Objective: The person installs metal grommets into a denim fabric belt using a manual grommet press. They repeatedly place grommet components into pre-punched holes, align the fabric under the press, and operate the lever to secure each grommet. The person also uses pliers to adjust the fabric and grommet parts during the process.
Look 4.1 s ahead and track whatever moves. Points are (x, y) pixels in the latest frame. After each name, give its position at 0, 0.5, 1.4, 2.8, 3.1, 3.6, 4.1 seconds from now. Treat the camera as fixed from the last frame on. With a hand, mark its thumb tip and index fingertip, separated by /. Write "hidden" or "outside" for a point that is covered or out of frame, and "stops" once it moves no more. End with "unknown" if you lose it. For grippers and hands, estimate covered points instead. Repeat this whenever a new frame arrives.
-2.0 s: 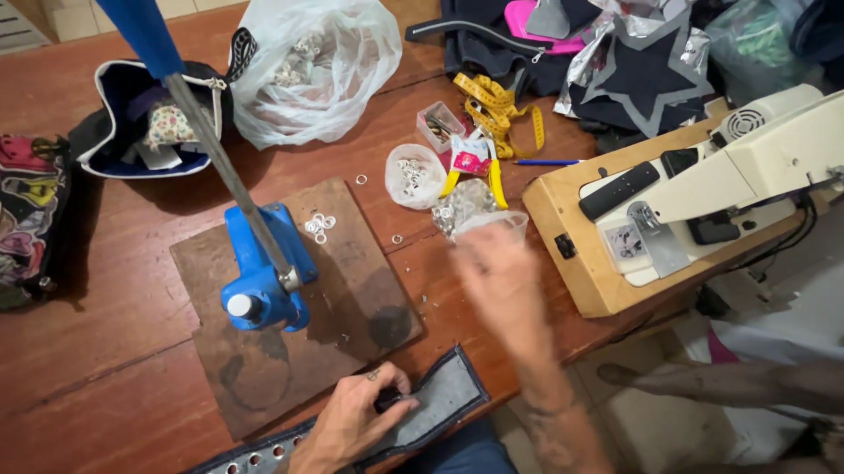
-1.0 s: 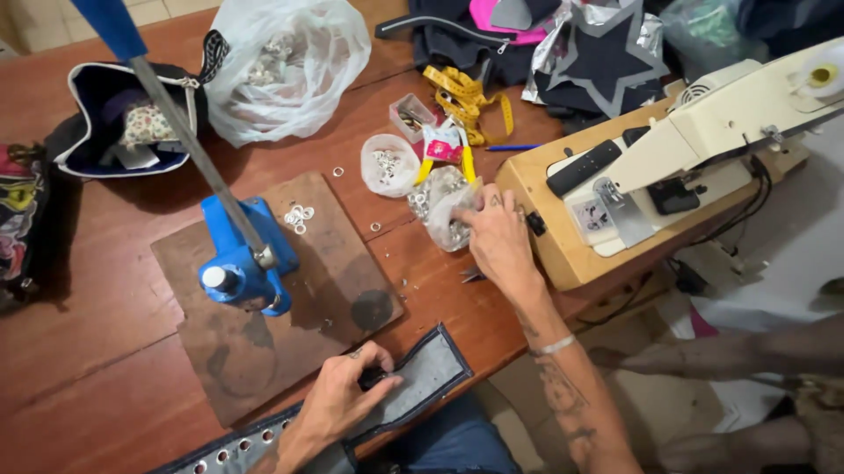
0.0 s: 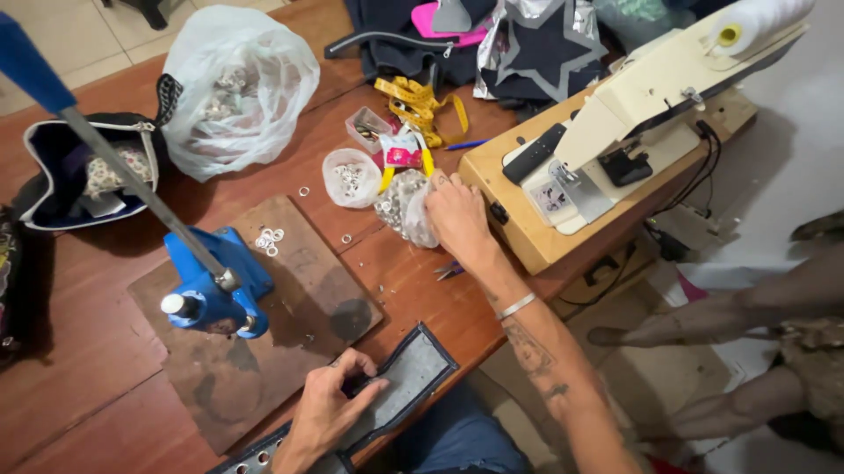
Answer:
denim belt with grommets: (323, 461) outside (324, 466) (326, 472) outside outside outside
small clear bag of grommets: (409, 207) (406, 203) (415, 214) (424, 222) (412, 224) (403, 228) (398, 231)
right hand: (434, 205)/(436, 214) (430, 202)/(432, 197) (439, 222)/(428, 221) (417, 255)/(411, 250) (423, 219)/(425, 213) (413, 209)/(424, 218) (422, 204)/(427, 193)

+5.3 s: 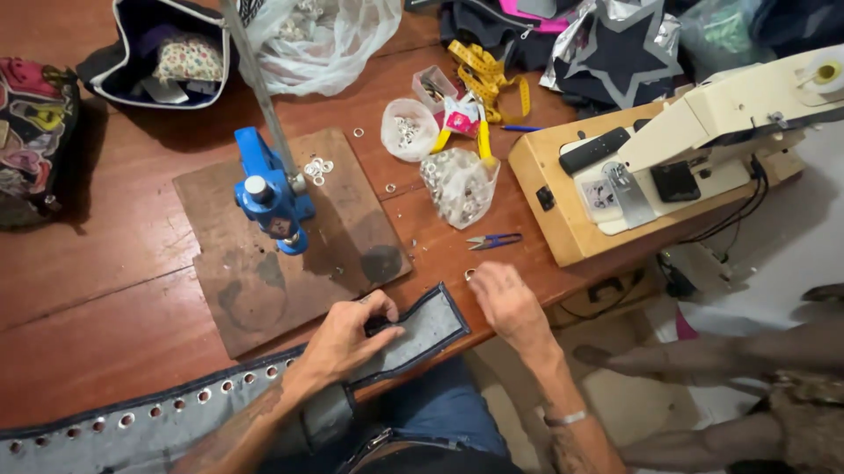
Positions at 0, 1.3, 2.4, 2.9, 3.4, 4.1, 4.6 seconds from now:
denim belt with grommets: (310, 415) (288, 419) (272, 425) (282, 421) (268, 419) (275, 412) (220, 417)
small clear bag of grommets: (459, 187) (459, 187) (483, 143) (482, 156) (481, 178) stops
silver metal grommet: (470, 274) hidden hidden hidden (377, 334) hidden hidden
left hand: (397, 337)/(393, 320) (396, 344)/(395, 316) (383, 333)/(380, 317) (382, 334)/(378, 316) (375, 350)/(378, 308) (372, 331)/(376, 323) (266, 323)/(269, 313)
right hand: (475, 280)/(473, 271) (442, 270)/(425, 243) (510, 125)/(506, 127) (501, 137)/(489, 140) (444, 261)/(439, 236) (387, 318)/(382, 320) (298, 321)/(293, 301)

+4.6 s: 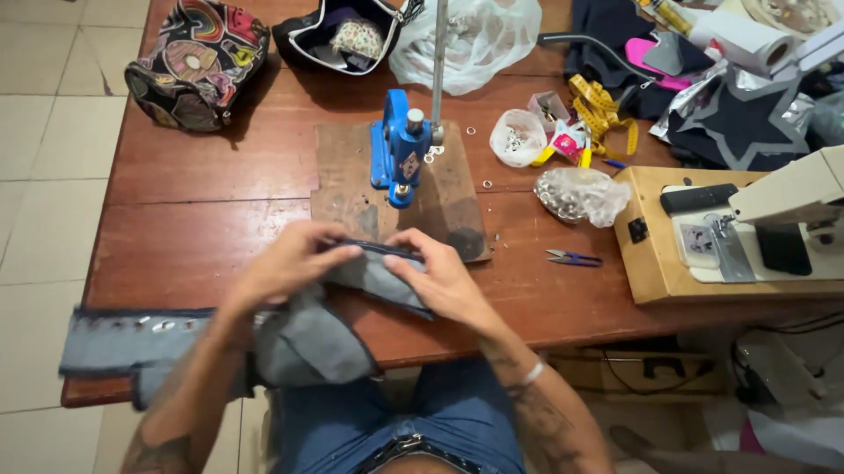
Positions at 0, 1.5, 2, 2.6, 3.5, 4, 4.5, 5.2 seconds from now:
denim belt with grommets: (301, 323) (315, 275) (319, 272) (320, 274) (320, 271) (327, 270) (328, 272) (294, 268)
left hand: (360, 257)/(362, 251) (392, 180)/(386, 198) (395, 187)/(385, 198) (394, 185)/(404, 176) (398, 199)/(400, 178) (401, 196)/(401, 178) (400, 201)/(402, 174) (268, 259)/(262, 218)
right hand: (389, 262)/(388, 245) (432, 175)/(445, 173) (430, 179)/(444, 179) (424, 183)/(441, 182) (424, 182)/(424, 171) (407, 196)/(412, 180) (422, 189)/(435, 164) (422, 188)/(435, 174)

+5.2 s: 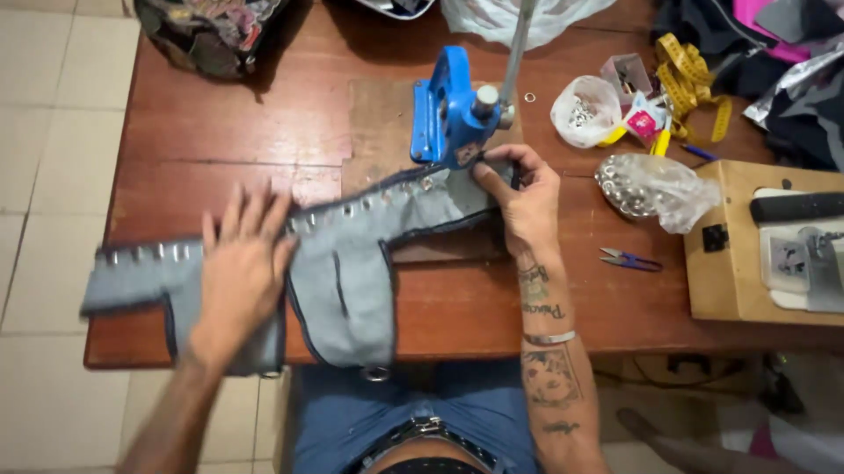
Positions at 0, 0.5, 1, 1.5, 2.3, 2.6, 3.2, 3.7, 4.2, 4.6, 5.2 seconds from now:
denim belt with grommets: (323, 250) (310, 199) (288, 193) (297, 193) (302, 198) (303, 197) (298, 195) (299, 194) (299, 191) (300, 191) (298, 197)
left hand: (294, 236)/(289, 190) (291, 141)/(302, 116) (433, 165)/(432, 155) (433, 164)/(426, 166) (437, 149)/(429, 163) (436, 145)/(429, 163) (435, 148)/(436, 135) (449, 175)/(454, 147) (450, 179)/(451, 160) stops
right hand: (471, 169)/(488, 153) (475, 178)/(490, 165) (462, 158)/(459, 138) (466, 173)/(466, 171) (462, 162)/(464, 173) (466, 162)/(467, 171) (464, 159)/(465, 171) (462, 156)/(462, 168) (461, 155)/(463, 164) (519, 113)/(519, 108) (506, 136)/(530, 126)

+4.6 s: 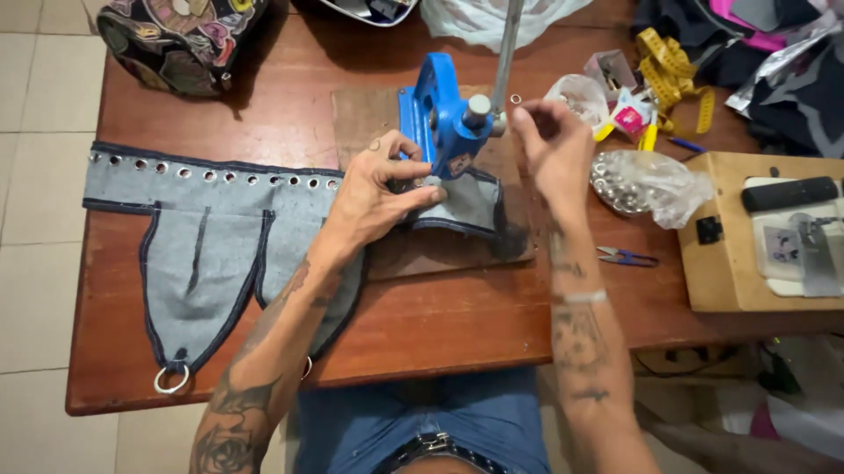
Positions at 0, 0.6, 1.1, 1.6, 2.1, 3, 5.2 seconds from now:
denim belt with grommets: (287, 213) (285, 220) (279, 216) stops
blue grommet press lever: (509, 39) (509, 39) (509, 39) (509, 39) (509, 39) (509, 39) (616, 34)
thin metal washer ring: hidden (490, 150) hidden hidden hidden (435, 183) hidden
right hand: (508, 120)/(508, 114) (494, 143)/(518, 131) (502, 139)/(508, 129) (446, 183)/(457, 174) (440, 190)/(449, 177) (444, 186)/(455, 180) outside

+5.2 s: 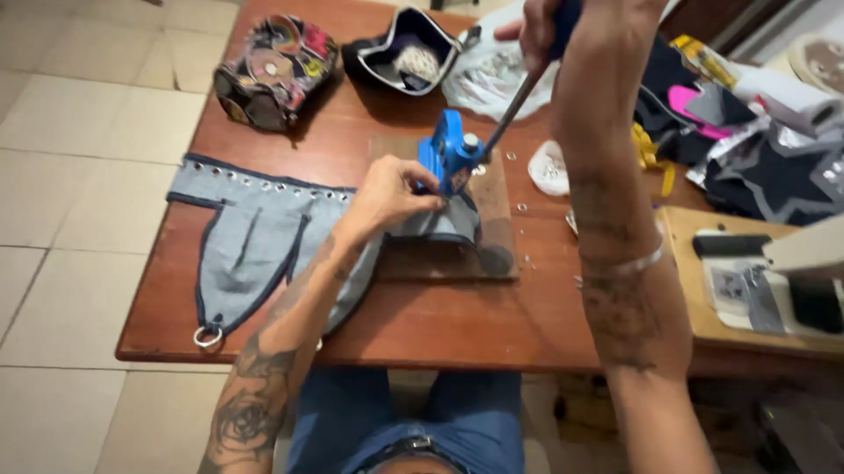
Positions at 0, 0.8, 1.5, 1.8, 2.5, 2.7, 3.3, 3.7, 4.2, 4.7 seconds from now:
denim belt with grommets: (314, 217) (315, 218) (317, 211) (319, 221) (317, 218) (315, 215) (307, 255) (321, 280) (322, 288) (322, 289)
blue grommet press lever: (530, 82) (484, 176) (484, 245) (487, 223) (495, 127) stops
silver metal grommet: hidden hidden hidden hidden hidden hidden (434, 240) (447, 282) (454, 296) (456, 292)
left hand: (439, 203)/(438, 195) (448, 219)/(447, 196) (446, 217)/(448, 196) (447, 219)/(449, 196) (431, 192)/(435, 159) (435, 201)/(428, 195) (425, 242)/(424, 238) (439, 281)/(438, 278) (444, 290)/(442, 291) (448, 288)/(446, 288)
right hand: outside/(559, 43) (510, 245)/(510, 279) (478, 296)/(481, 346) (476, 308)/(478, 325) (489, 117)/(462, 128) (452, 201)/(448, 195) (448, 241)/(448, 240) (472, 278)/(475, 260) (478, 273)/(475, 275) (455, 298)/(463, 292)

